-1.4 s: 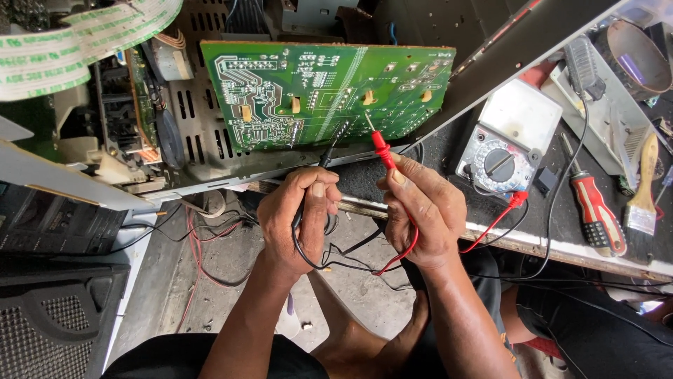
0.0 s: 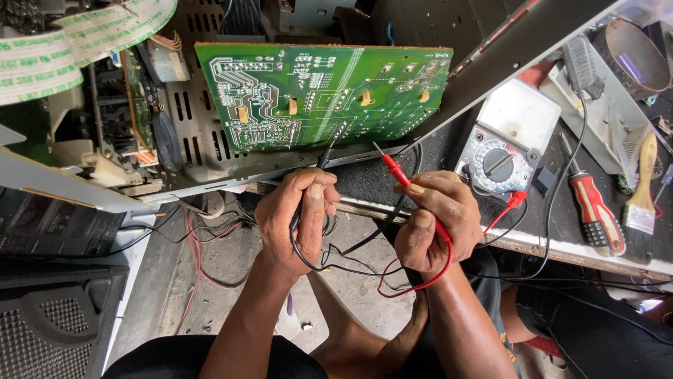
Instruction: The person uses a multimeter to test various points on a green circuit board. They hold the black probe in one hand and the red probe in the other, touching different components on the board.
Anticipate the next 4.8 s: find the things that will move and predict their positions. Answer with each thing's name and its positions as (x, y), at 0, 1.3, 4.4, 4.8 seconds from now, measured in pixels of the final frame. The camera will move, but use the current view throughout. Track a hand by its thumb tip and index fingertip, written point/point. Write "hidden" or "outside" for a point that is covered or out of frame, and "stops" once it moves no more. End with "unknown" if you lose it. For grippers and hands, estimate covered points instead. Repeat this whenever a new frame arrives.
red multimeter probe: (396, 172) (400, 163) (388, 163) (393, 153)
right hand: (422, 220)/(412, 194) (427, 198)/(414, 178) (411, 202)/(405, 180) (407, 203)/(404, 175)

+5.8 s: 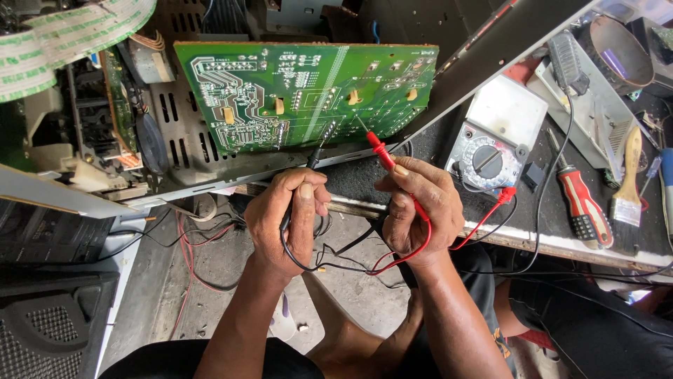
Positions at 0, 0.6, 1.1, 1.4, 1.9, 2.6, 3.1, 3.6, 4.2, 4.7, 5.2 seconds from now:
red multimeter probe: (382, 153) (381, 153) (382, 152) (383, 151) (379, 158) (357, 160) (356, 159) (359, 157) (354, 162) stops
right hand: (399, 202)/(396, 175) (398, 200)/(394, 174) (399, 200)/(397, 174) (399, 199)/(397, 173) (395, 202)/(393, 178) (375, 200)/(370, 179) (374, 202)/(368, 178) (377, 203)/(373, 177) (372, 200)/(366, 177) stops

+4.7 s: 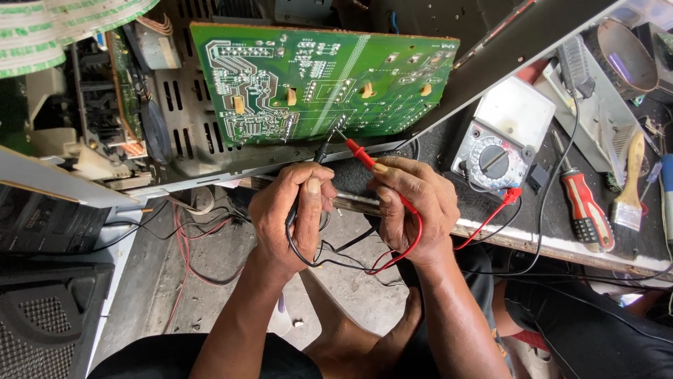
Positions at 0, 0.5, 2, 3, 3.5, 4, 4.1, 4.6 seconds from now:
red multimeter probe: (363, 156) (363, 155) (362, 155) (370, 158) (377, 151) stops
right hand: (383, 194)/(373, 172) (382, 194)/(374, 172) (383, 193)/(375, 172) (391, 197)/(384, 174) (396, 194)/(390, 173) (396, 191)/(390, 169) stops

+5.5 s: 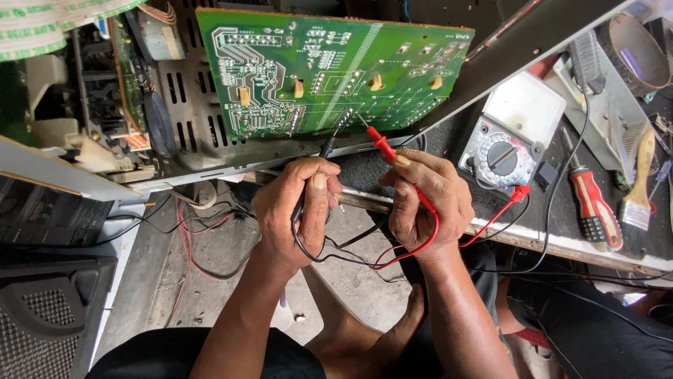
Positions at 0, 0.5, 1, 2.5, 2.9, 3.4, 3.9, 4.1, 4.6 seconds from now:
red multimeter probe: (384, 146) (383, 146) (379, 149) hidden (384, 176) (380, 162) (371, 159) stops
right hand: (403, 187)/(398, 165) (399, 186)/(397, 164) (387, 193)/(389, 169) (403, 283)/(458, 274) (371, 221)/(376, 195) (374, 207)/(380, 181) (365, 204)/(370, 179) (363, 201)/(368, 177) (361, 198)/(367, 174)

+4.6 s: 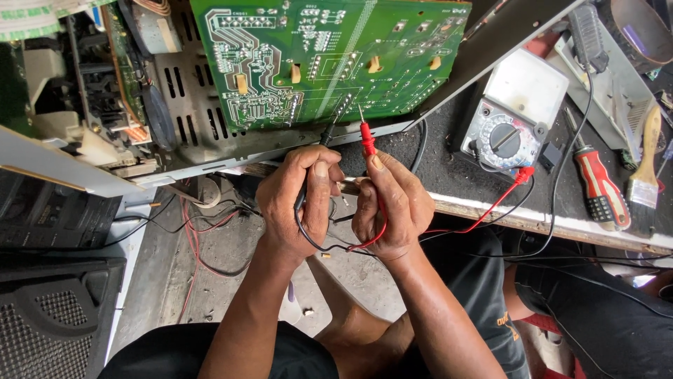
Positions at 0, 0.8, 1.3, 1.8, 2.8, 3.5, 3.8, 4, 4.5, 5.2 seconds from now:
red multimeter probe: (368, 142) (366, 138) (371, 136) (374, 132) stops
right hand: (361, 185)/(367, 161) (362, 186)/(366, 157) (368, 190)/(371, 159) (373, 184)/(376, 153) (379, 180)/(382, 151) stops

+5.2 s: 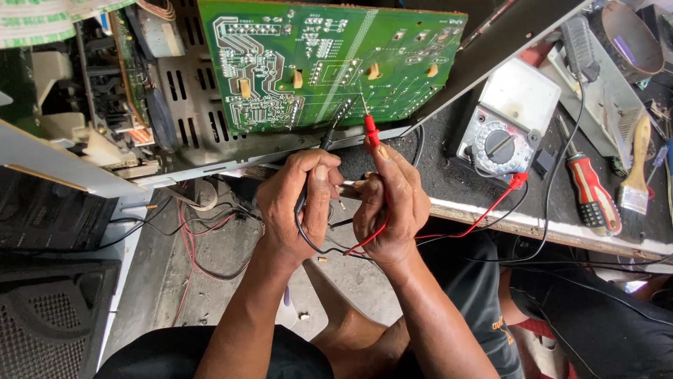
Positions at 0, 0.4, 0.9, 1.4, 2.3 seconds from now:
red multimeter probe: (372, 134) (372, 132) (373, 133) (372, 134) (391, 275)
right hand: (376, 183)/(379, 152) (376, 184)/(379, 153) (376, 184)/(379, 153) (375, 184)/(378, 153) (423, 324)/(393, 288)

